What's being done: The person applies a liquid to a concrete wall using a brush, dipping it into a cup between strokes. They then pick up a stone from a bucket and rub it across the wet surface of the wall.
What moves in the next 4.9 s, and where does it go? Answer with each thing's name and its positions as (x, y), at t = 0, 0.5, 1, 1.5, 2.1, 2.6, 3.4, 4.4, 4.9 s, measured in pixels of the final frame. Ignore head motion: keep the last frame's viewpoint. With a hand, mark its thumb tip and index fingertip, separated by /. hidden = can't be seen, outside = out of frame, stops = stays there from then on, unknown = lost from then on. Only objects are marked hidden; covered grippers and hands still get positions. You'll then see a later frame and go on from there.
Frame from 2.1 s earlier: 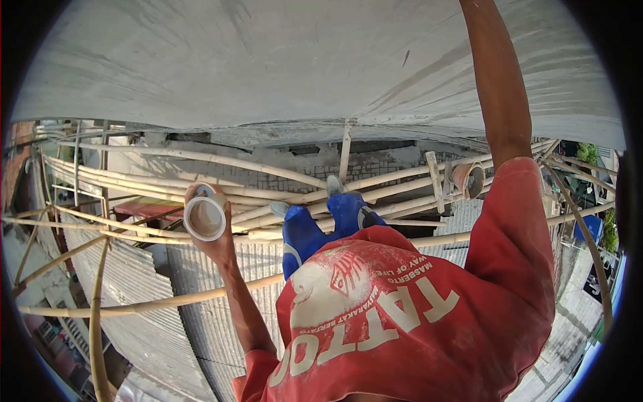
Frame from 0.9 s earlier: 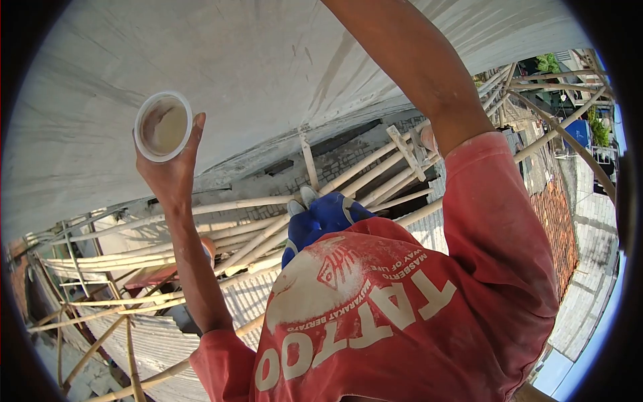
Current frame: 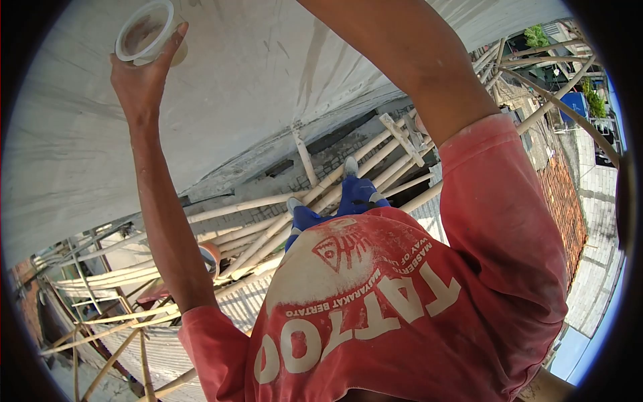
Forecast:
clear plastic cup: hidden (160, 20) (161, 10) (162, 8) (161, 4) (162, 4) (161, 7) (157, 13) (157, 12)

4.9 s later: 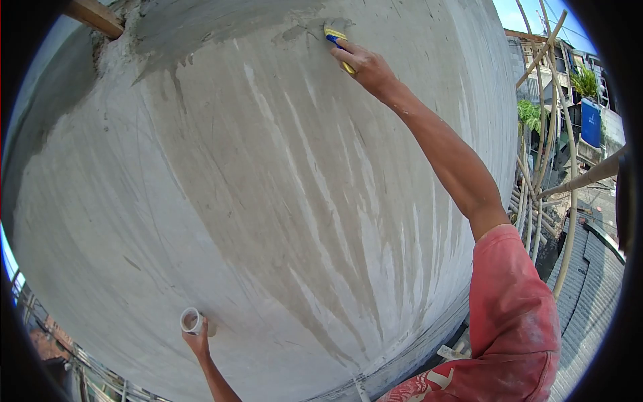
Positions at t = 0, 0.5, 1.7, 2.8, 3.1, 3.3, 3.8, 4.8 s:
clear plastic cup: (193, 322) (211, 334) (273, 276) (248, 274) (248, 274) (249, 275) (249, 279) (250, 273)
blue and yellow paintbrush: (338, 43) (344, 59) (264, 257) outside outside outside outside outside
left hand: (204, 318)/(191, 313) (224, 330)/(207, 324) (291, 281)/(272, 268) (265, 275)/(251, 265) (266, 277)/(252, 266) (266, 277)/(253, 266) (267, 281)/(252, 271) (267, 275)/(253, 266)
right hand: (338, 66)/(327, 59) (348, 91)/(335, 87) (252, 246)/(270, 246) outside outside outside outside outside

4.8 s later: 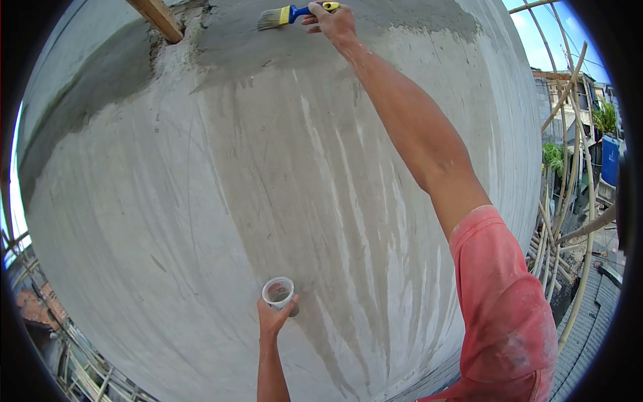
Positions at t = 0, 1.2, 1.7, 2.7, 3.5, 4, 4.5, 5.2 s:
blue and yellow paintbrush: (297, 12) (426, 31) (403, 31) (443, 44) (284, 262) (283, 257) (300, 257) (290, 58)
right hand: (311, 4)/(308, 7) (421, 31)/(424, 26) (421, 26)/(417, 29) (447, 43)/(446, 41) (277, 247)/(285, 246) (276, 236)/(284, 233) (302, 235)/(310, 235) (310, 60)/(319, 68)

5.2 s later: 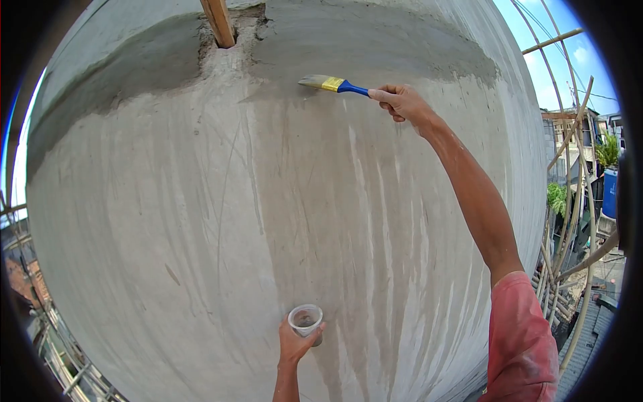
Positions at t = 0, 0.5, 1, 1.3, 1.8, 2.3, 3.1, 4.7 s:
blue and yellow paintbrush: (349, 87) (295, 4) (353, 6) (302, 5) (321, 5) (399, 17) (417, 22) hidden
right hand: (369, 94)/(373, 102) (312, 7)/(316, 9) (357, 9)/(360, 13) (313, 7)/(315, 10) (333, 11)/(333, 13) (395, 19)/(402, 25) (415, 26)/(415, 25) unknown

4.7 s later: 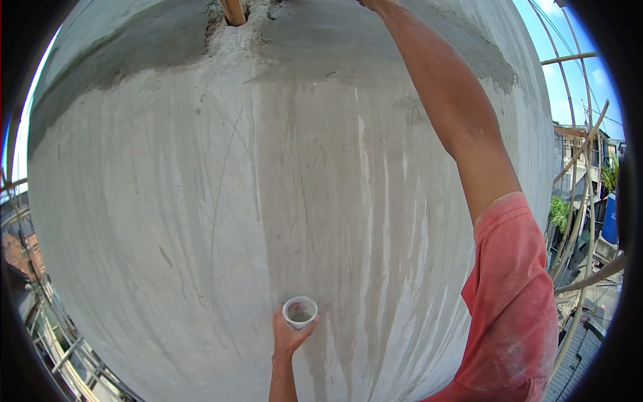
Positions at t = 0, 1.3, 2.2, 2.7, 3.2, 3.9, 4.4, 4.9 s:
blue and yellow paintbrush: hidden hidden hidden (406, 17) (382, 17) (430, 36) (463, 54) hidden

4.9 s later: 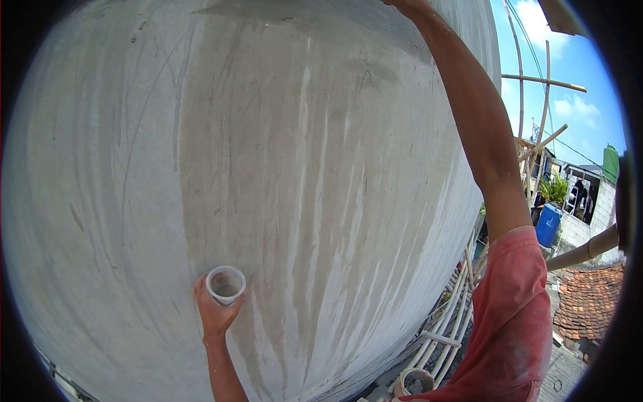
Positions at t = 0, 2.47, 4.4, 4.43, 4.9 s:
clear plastic cup: (226, 284) (212, 282) hidden hidden hidden
left hand: (244, 294)/(221, 275) (232, 284)/(213, 266) unknown
right hand: outside (362, 225)/(366, 222) unknown

